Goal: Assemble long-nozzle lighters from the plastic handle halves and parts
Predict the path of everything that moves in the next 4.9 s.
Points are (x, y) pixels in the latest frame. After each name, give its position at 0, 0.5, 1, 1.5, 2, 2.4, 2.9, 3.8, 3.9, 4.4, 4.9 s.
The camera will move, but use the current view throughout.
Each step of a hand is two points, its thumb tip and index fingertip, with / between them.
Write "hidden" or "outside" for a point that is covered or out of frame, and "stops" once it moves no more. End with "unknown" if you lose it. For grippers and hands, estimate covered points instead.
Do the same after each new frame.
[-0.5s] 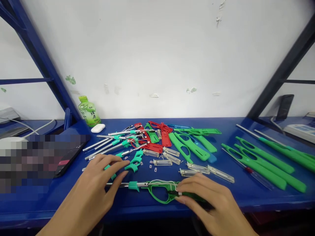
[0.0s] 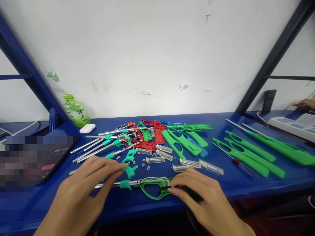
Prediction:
teal plastic trigger: (139, 177) (157, 189) (160, 191) (160, 189) (160, 188) (160, 188) (161, 188) (161, 189) (161, 188) (160, 188) (158, 189)
right hand: (171, 189)/(169, 190) (171, 189)/(170, 191) (169, 191)/(171, 196) (170, 190)/(171, 193) (170, 190)/(170, 193) (171, 192)/(169, 196) (171, 188)/(170, 193) (173, 193)/(174, 200) (174, 193)/(173, 199) (181, 183)/(175, 181) (159, 161)/(156, 159)

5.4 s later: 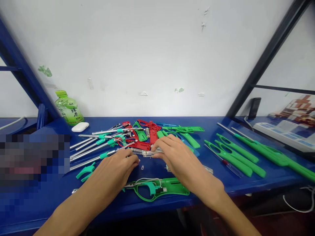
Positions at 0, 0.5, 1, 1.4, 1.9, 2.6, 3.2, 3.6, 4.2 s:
clear plastic gas tank: (152, 153) (153, 138) (143, 141) (146, 140) (137, 142) (132, 146) (167, 134) (172, 168) (167, 185)
small metal clip: (138, 161) (135, 147) (130, 140) (131, 138) (126, 141) (122, 147) hidden hidden hidden
left hand: (133, 161)/(136, 168) (136, 147)/(133, 154) (134, 134)/(134, 137) (133, 135)/(131, 138) (127, 136)/(120, 139) (124, 138)/(106, 150) (143, 149)/(143, 156) (138, 184)/(147, 177) (137, 182)/(147, 184)
right hand: (156, 154)/(153, 154) (152, 142)/(151, 142) (141, 147)/(137, 144) (143, 145)/(140, 142) (148, 144)/(130, 136) (152, 144)/(131, 141) (166, 141)/(159, 139) (170, 177)/(166, 172) (168, 180)/(155, 184)

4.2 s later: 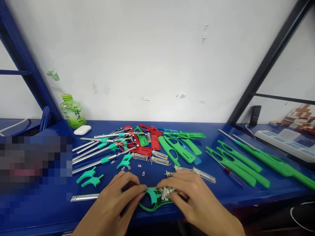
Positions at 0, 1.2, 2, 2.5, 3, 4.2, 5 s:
green lighter body with metal nozzle: (149, 197) (149, 197) (156, 195) (156, 195) (156, 195) (156, 195) (152, 194)
clear plastic gas tank: (168, 193) (171, 195) (172, 179) (171, 178) (169, 181) (168, 181) (173, 183)
left hand: (139, 189)/(149, 191) (135, 191)/(148, 193) (158, 179)/(165, 181) (158, 179)/(165, 183) (158, 180)/(164, 187) (157, 178)/(163, 185) (150, 202)/(153, 185)
right hand: (170, 187)/(157, 192) (174, 183)/(161, 190) (175, 178)/(172, 189) (173, 178)/(172, 191) (172, 179)/(170, 190) (170, 181)/(164, 183) (170, 185)/(169, 185)

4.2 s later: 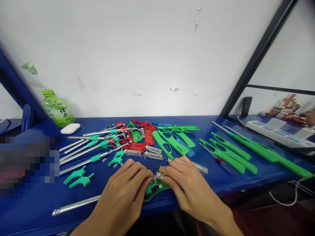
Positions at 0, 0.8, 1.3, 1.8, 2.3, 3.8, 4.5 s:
green lighter body with metal nozzle: (148, 190) (145, 189) (142, 188) (141, 188) (140, 188) stops
left hand: (148, 174)/(154, 180) (142, 197)/(145, 181) (137, 194)/(145, 180) (138, 193)/(153, 178) (139, 194)/(154, 177) (118, 186)/(132, 176) (106, 176)/(117, 165)
right hand: (163, 175)/(157, 177) (163, 179)/(162, 179) (162, 180)/(155, 179) (164, 179)/(152, 179) (164, 179)/(153, 179) (176, 147)/(172, 140) (187, 150)/(184, 129)

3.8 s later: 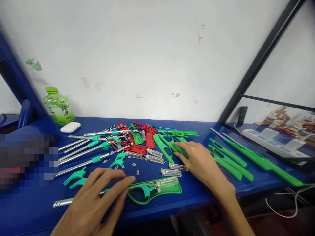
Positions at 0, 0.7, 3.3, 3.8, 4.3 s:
green handle cover half: (235, 165) (235, 165) (205, 165) (154, 182) (151, 178)
left hand: (120, 188)/(135, 178) (110, 177)/(121, 166) unknown
right hand: (177, 151)/(173, 144) (189, 155)/(187, 134) (213, 166)/(210, 161) (176, 172)/(169, 173) (167, 183)/(161, 167)

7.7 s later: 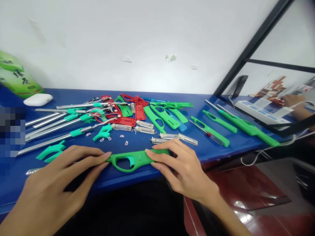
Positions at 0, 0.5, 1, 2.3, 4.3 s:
green lighter body with metal nozzle: (124, 163) (127, 166) (124, 168) (128, 178) (114, 169)
teal plastic trigger: (131, 161) (131, 161) (131, 161) (136, 176) (122, 167)
green handle cover half: (139, 159) (142, 161) (142, 162) (147, 171) (135, 164)
left hand: (104, 163)/(110, 159) (101, 170)/(114, 162) (94, 169)/(103, 163) (85, 185)/(118, 163) (67, 174)/(112, 150)
right hand: (155, 163)/(147, 155) (153, 166)/(149, 160) (154, 165)/(147, 162) (149, 177)/(141, 167) (154, 161)/(138, 150)

